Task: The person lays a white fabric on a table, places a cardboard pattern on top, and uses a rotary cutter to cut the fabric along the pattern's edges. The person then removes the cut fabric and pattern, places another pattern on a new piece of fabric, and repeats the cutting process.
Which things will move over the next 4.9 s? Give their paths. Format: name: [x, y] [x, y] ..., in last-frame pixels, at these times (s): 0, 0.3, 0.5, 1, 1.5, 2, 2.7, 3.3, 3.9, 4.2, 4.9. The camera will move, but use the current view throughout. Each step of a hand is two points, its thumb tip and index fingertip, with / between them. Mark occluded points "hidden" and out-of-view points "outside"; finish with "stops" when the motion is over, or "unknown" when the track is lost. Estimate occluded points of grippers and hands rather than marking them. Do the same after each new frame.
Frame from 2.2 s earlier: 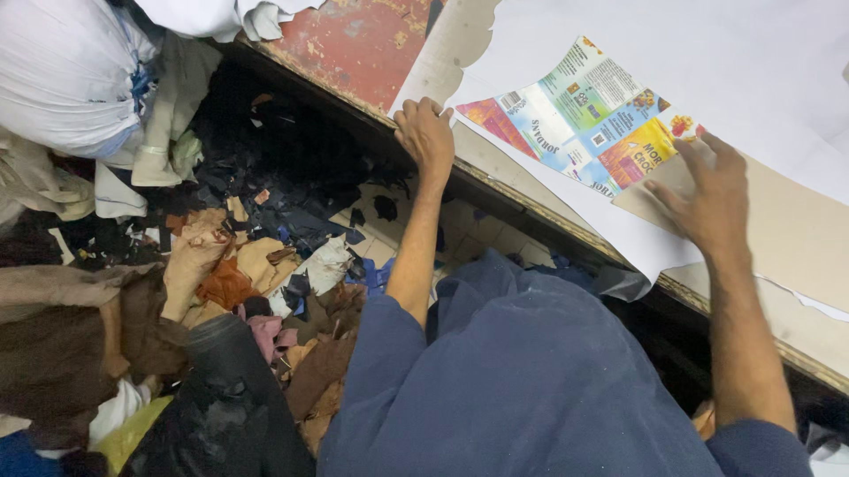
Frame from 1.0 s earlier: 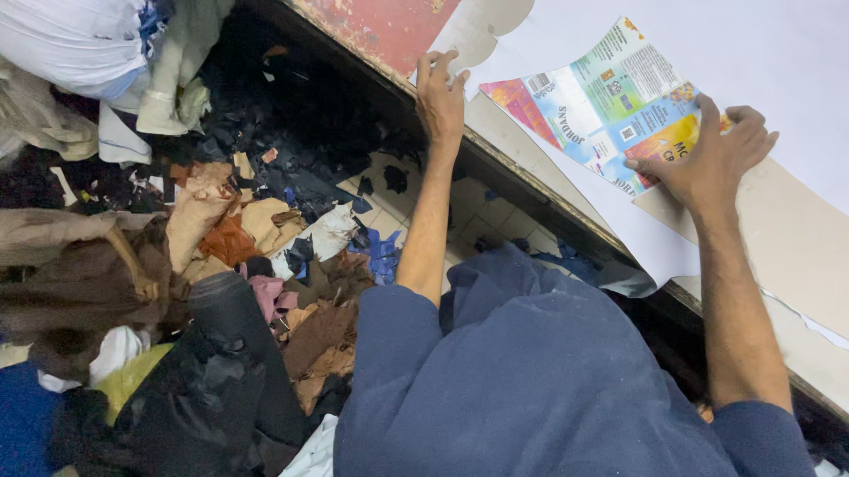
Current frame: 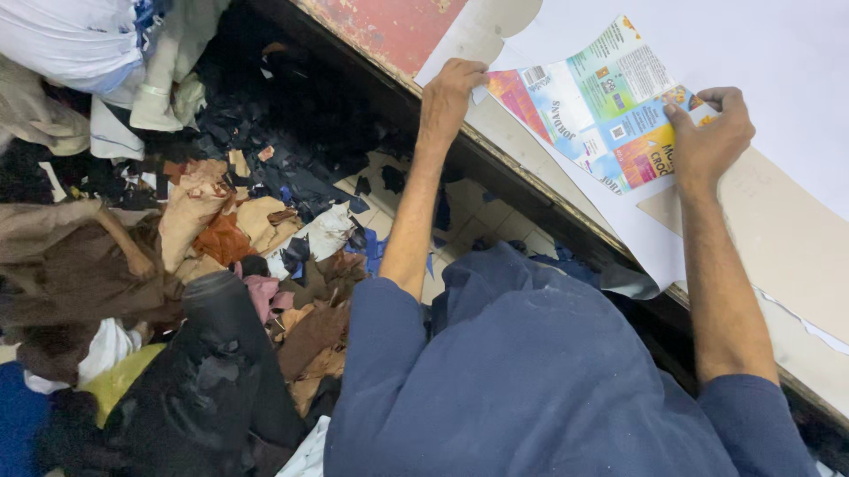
cardboard pattern with colorful printed end: [723, 199] [723, 195] [723, 194] [693, 183] [698, 189] [682, 174] [680, 170] [679, 166] [675, 165] [672, 164] [655, 160]
left hand: [475, 85]/[484, 77] [478, 87]/[482, 81] [476, 85]/[482, 78] [477, 88]/[479, 83] [540, 157]/[542, 79] [540, 144]/[530, 71] [540, 139]/[518, 60] [566, 131]/[538, 54] [618, 170]/[626, 122] [607, 174]/[623, 116] [607, 170]/[624, 116]
right hand: [673, 112]/[699, 103] [673, 112]/[699, 101] [670, 111]/[698, 100] [649, 108]/[677, 100] [673, 111]/[690, 95] [775, 252]/[816, 241] [768, 308]/[828, 307] [759, 304]/[829, 297] [753, 297]/[820, 291] [753, 296]/[818, 291] [760, 316]/[808, 304]

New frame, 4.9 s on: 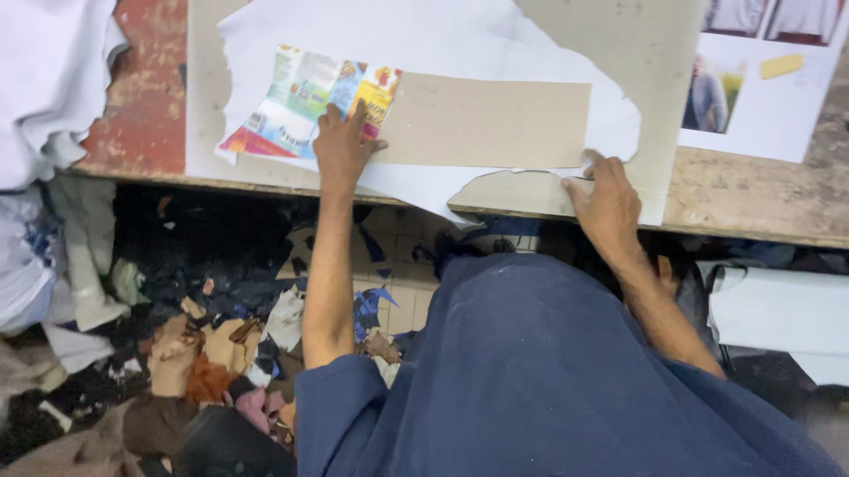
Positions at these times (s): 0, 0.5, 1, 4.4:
left hand: [385, 147]/[360, 101] [380, 146]/[371, 89] [380, 146]/[393, 95] [382, 163]/[396, 106]
right hand: [567, 185]/[588, 153] [735, 170]/[753, 144] [628, 138]/[671, 80] unknown

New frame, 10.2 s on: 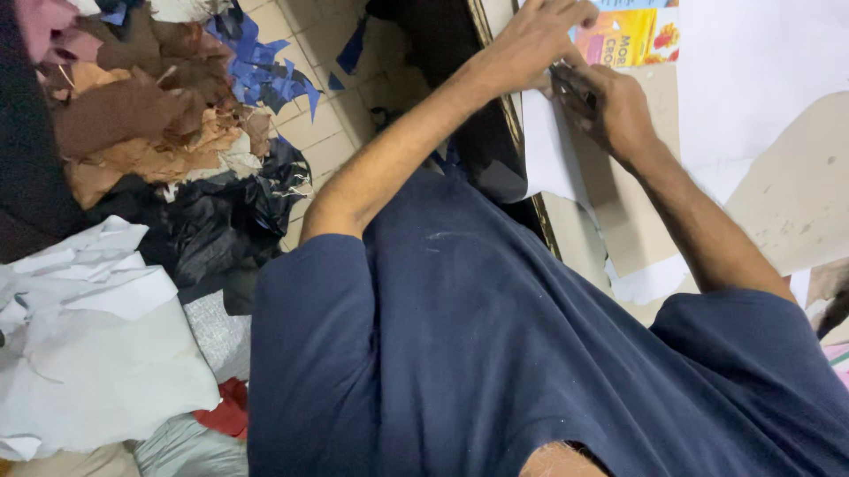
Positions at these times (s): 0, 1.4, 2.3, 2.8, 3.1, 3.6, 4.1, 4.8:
cardboard pattern with colorful printed end: [643, 93] [643, 93] [643, 93] [643, 93] [619, 103] [607, 102] [613, 94] [623, 94]
teal handheld cutter: [573, 85] [642, 309] [608, 313] [632, 215] [649, 145] [642, 80] [638, 85] [638, 239]
white fabric offcut strip: hidden [533, 160] [578, 318] hidden hidden hidden hidden hidden
left hand: [557, 95]/[592, 69] [546, 79]/[505, 50] [585, 322]/[613, 300] [563, 213]/[571, 199] [530, 24]/outside [511, 9]/outside [512, 14]/outside [529, 66]/[551, 29]
right hand: [573, 106]/[566, 68] [641, 322]/[637, 300] [591, 318]/[594, 304] unknown

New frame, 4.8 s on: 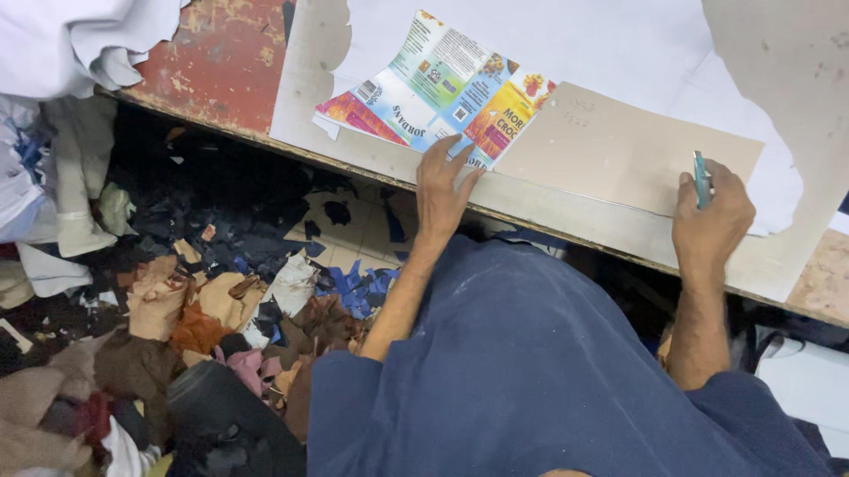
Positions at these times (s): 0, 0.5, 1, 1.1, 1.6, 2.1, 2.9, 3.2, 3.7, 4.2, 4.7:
teal handheld cutter: [700, 180] [734, 219] [737, 224] [737, 223] [736, 224] [763, 251] [736, 242] [719, 213] [600, 175] [579, 190] [573, 196]
left hand: [477, 173]/[467, 146] [494, 180]/[495, 163] [494, 180]/[494, 164] [494, 180]/[493, 164] [490, 180]/[490, 166] [487, 181]/[487, 168] [490, 182]/[489, 166] [454, 143]/[448, 125] [387, 125]/[364, 94] [346, 128]/[349, 107] [346, 127]/[345, 109]
right hand: [686, 186]/[697, 173] [699, 229]/[731, 214] [701, 235]/[736, 225] [701, 236]/[734, 226] [696, 228]/[729, 223] [745, 240]/[753, 228] [714, 249]/[735, 236] [702, 225]/[715, 211] [591, 179]/[596, 169] [569, 193]/[573, 177] [573, 206]/[571, 188]

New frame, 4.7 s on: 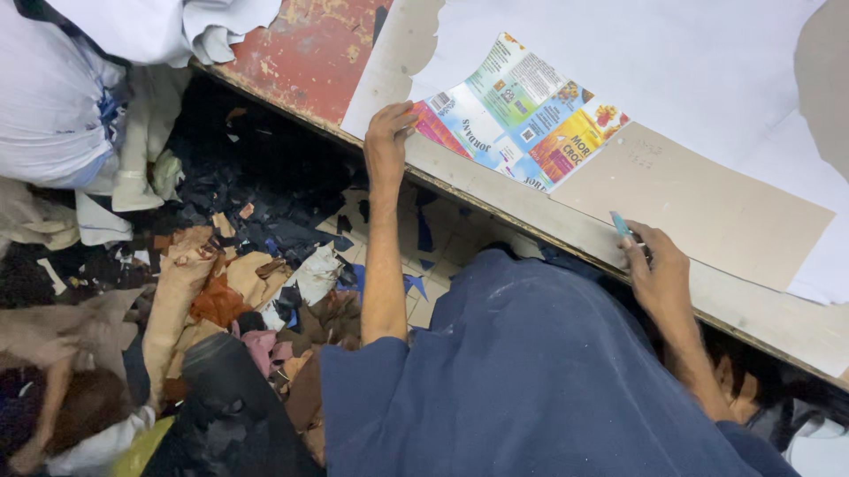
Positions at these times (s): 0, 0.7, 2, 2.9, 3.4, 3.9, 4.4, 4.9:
cardboard pattern with colorful printed end: [610, 172] [583, 169] [583, 169] [583, 169] [583, 169] [583, 169] [602, 163] [614, 162]
white fabric piece: [670, 69] [670, 69] [670, 69] [670, 69] [670, 69] [670, 69] [614, 59] [638, 67]
teal handheld cutter: [625, 232] [563, 223] [500, 94] [391, 144] [360, 148] [396, 168] [568, 214] [563, 212]
left hand: [411, 130]/[414, 113] [460, 67]/[488, 52] [503, 93]/[526, 93] [518, 66]/[516, 76] [512, 57]/[522, 62] [516, 76]/[528, 76] [524, 161]/[565, 96] [520, 168]/[557, 97]
right hand: [624, 241]/[624, 223] [560, 233]/[566, 212] [494, 95]/[505, 80] [387, 141]/[408, 134] [360, 146]/[379, 138] [378, 164]/[398, 152] [547, 202]/[577, 203] [544, 205]/[575, 194]

